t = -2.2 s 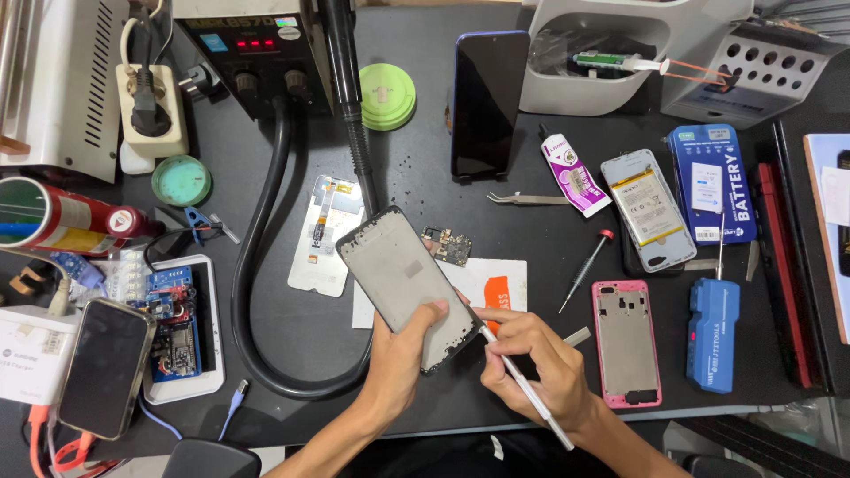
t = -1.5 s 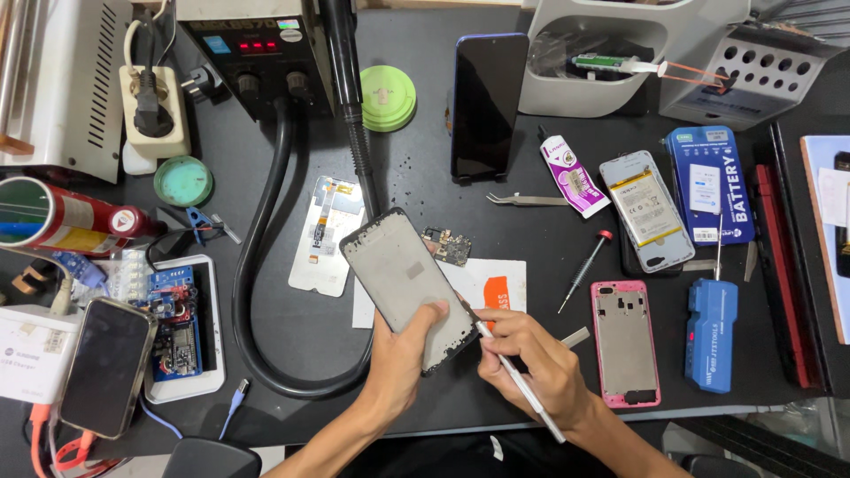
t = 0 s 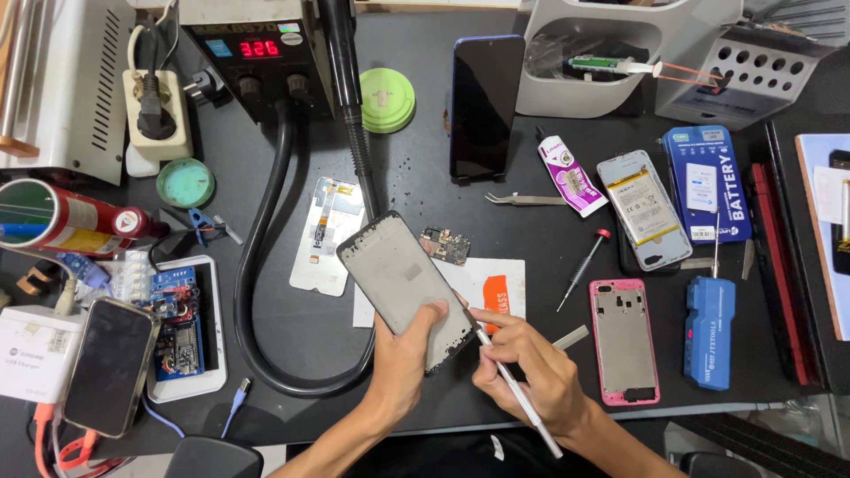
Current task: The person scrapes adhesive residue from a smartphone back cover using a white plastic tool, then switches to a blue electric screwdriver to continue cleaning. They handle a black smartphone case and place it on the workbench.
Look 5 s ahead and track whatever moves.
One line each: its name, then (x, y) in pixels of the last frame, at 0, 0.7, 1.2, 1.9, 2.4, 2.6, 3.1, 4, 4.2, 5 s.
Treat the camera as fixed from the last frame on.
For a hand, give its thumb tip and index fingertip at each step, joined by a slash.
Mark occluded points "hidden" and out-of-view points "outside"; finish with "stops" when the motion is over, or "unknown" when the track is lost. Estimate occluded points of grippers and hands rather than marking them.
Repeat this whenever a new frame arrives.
left hand: (438, 305)/(431, 275) (437, 303)/(430, 284) (434, 302)/(430, 285) (436, 304)/(425, 277) (437, 306)/(428, 278) (437, 310)/(425, 275) (444, 310)/(435, 289) (437, 307)/(424, 271) (434, 307)/(422, 276) (442, 311)/(435, 291)
right hand: (480, 352)/(495, 351) (476, 351)/(490, 348) (474, 350)/(479, 337) (476, 348)/(493, 349) (474, 350)/(488, 340) (476, 348)/(490, 342) (476, 348)/(490, 343) (476, 355)/(488, 345) (472, 356)/(482, 348) (474, 348)/(476, 334)

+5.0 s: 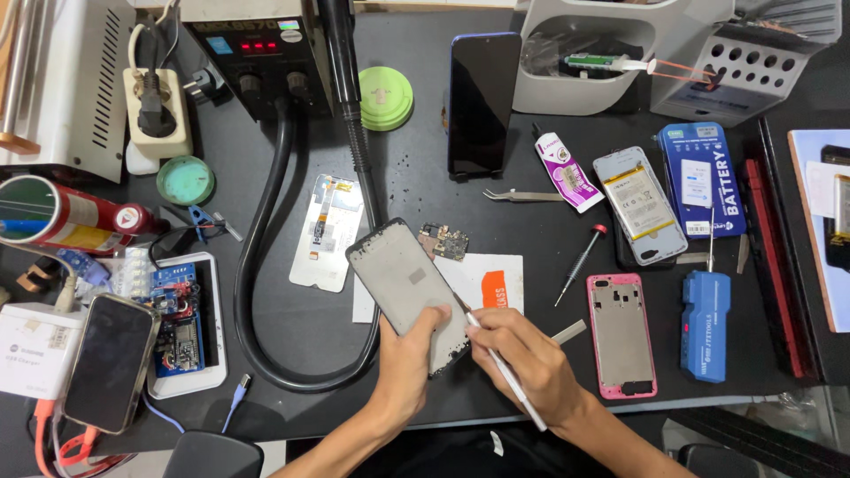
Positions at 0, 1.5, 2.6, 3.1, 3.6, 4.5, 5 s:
grey phone back cover with black rim: (408, 297) (414, 300) (431, 317) (429, 320) (429, 323) stops
left hand: (442, 308)/(435, 289) (448, 313)/(440, 281) (434, 312)/(458, 273) (433, 316)/(454, 277) (432, 317)/(456, 282) (374, 281)/(448, 279) (382, 285)/(449, 281)
right hand: (473, 344)/(475, 330) (472, 340)/(486, 331) (474, 345)/(490, 341) (474, 343)/(487, 340) (473, 341)/(485, 336) (478, 350)/(491, 341) (473, 348)/(486, 343)

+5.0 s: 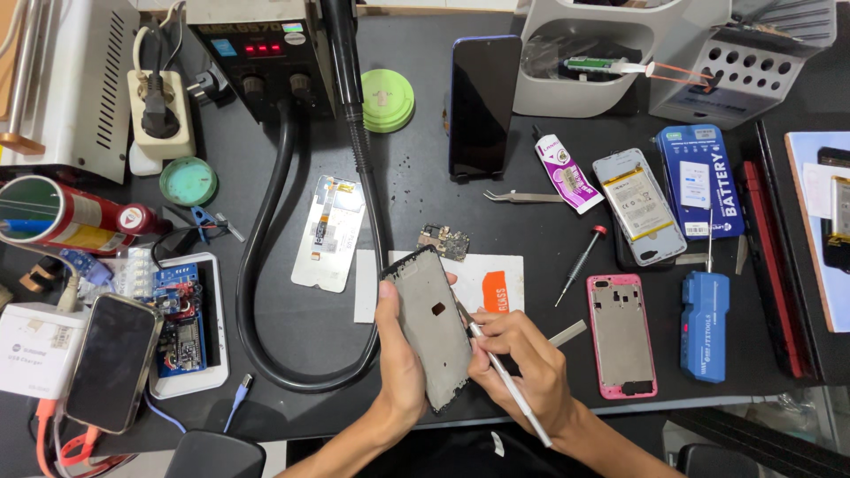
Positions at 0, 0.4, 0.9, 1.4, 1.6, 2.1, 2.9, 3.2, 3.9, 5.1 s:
grey phone back cover with black rim: (430, 327) (428, 327) (428, 327) (427, 327) (428, 327) (432, 331) (437, 337) (438, 337) (438, 333) (439, 346)
thin white scraping tool: (505, 376) (503, 376) (501, 369) (499, 367) (499, 368) (499, 363) (499, 357) (504, 365) (518, 354) (500, 363)
left hand: (382, 285)/(449, 282) (377, 284)/(448, 282) (376, 283)/(449, 281) (376, 282)/(448, 282) (376, 283)/(448, 279) (379, 289)/(451, 283) (389, 295)/(451, 292) (389, 295)/(453, 296) (386, 279)/(416, 240) (379, 285)/(436, 262)
right hand: (473, 348)/(485, 343) (473, 346)/(485, 343) (472, 342)/(485, 336) (472, 342)/(483, 335) (472, 342)/(483, 336) (474, 338)/(485, 330) (475, 331)/(484, 322) (478, 333)/(487, 327) (493, 333)/(499, 315) (478, 343)/(487, 335)

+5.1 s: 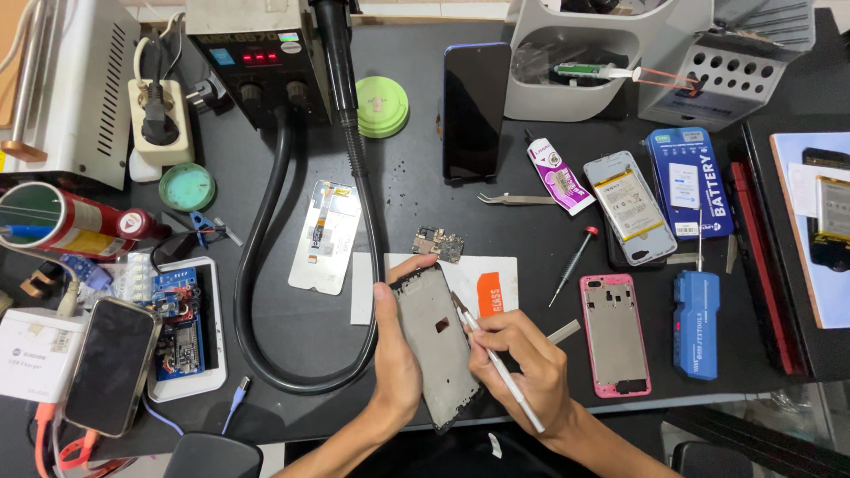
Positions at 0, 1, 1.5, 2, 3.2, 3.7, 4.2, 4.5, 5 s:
left hand: (376, 286)/(432, 263) (378, 287)/(435, 265) (382, 289)/(439, 266) (383, 291)/(437, 268) (382, 288)/(440, 268) (386, 298)/(442, 276) (378, 289)/(433, 267) (378, 297)/(434, 274) (383, 305)/(444, 276)

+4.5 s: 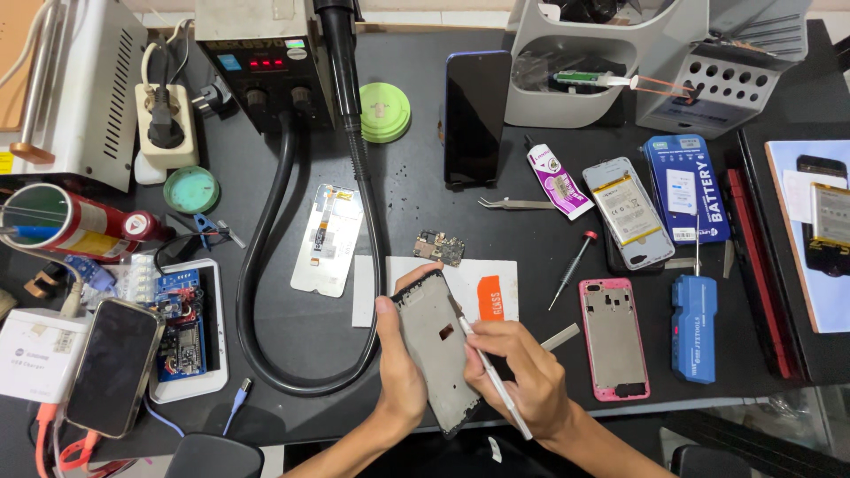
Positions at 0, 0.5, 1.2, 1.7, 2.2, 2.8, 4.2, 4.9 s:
grey phone back cover with black rim: (437, 351) (444, 358) (441, 349) (440, 346) (413, 332) (428, 324) (457, 296) (406, 303)
thin white scraping tool: (490, 369) (491, 367) (495, 366) (506, 373) (489, 385) (534, 308) (538, 292) (538, 292)
blue electric screwdriver: (695, 328) (695, 328) (695, 328) (695, 328) (695, 328) (695, 328) (670, 315) (597, 334)
left hand: (380, 299)/(435, 276) (385, 307)/(445, 279) (384, 297)/(440, 273) (380, 290)/(438, 268) (340, 289)/(410, 250) (363, 266)/(425, 245) (462, 213)/(512, 233) (446, 228)/(450, 289)
right hand: (469, 348)/(478, 336) (469, 346)/(479, 338) (472, 342)/(483, 334) (481, 346)/(488, 337) (464, 362)/(476, 356) (518, 299)/(519, 286) (653, 307)/(653, 270) (570, 345)/(585, 293)

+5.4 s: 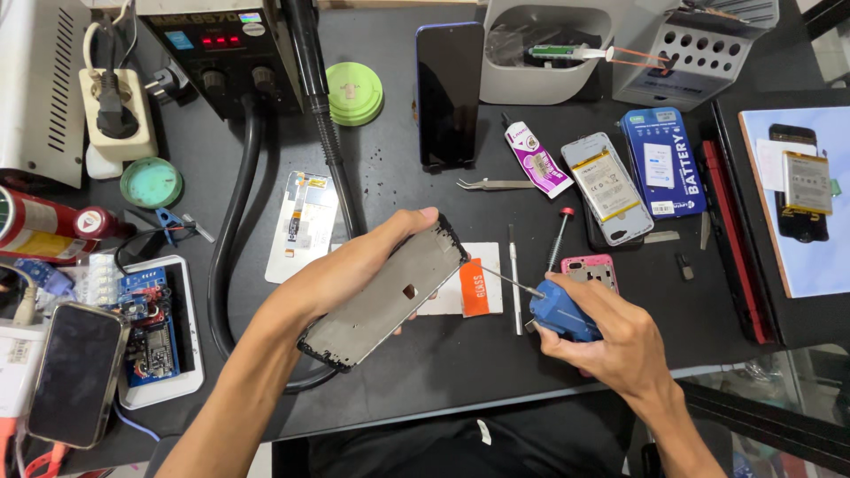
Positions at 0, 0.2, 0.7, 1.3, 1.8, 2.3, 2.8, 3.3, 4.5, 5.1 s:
grey phone back cover with black rim: (384, 292) (385, 292) (387, 290) (390, 288) (392, 286) (393, 282) (396, 282) (396, 278) stops
blue electric screwdriver: (566, 315) (566, 314) (558, 320) (549, 324) (540, 330) (538, 328) (531, 338) stops
left hand: (429, 214)/(430, 284) (427, 214)/(434, 282) (429, 210)/(440, 277) (425, 207)/(437, 272) (420, 204)/(432, 268) (417, 193)/(446, 263) (418, 194)/(449, 256) (414, 192)/(451, 240) stops
right hand: (542, 329)/(553, 276) (543, 331)/(554, 277) (538, 336)/(542, 284) (530, 340)/(535, 290) (522, 348)/(525, 296) (520, 344)/(523, 294) (514, 355)/(515, 302) stops

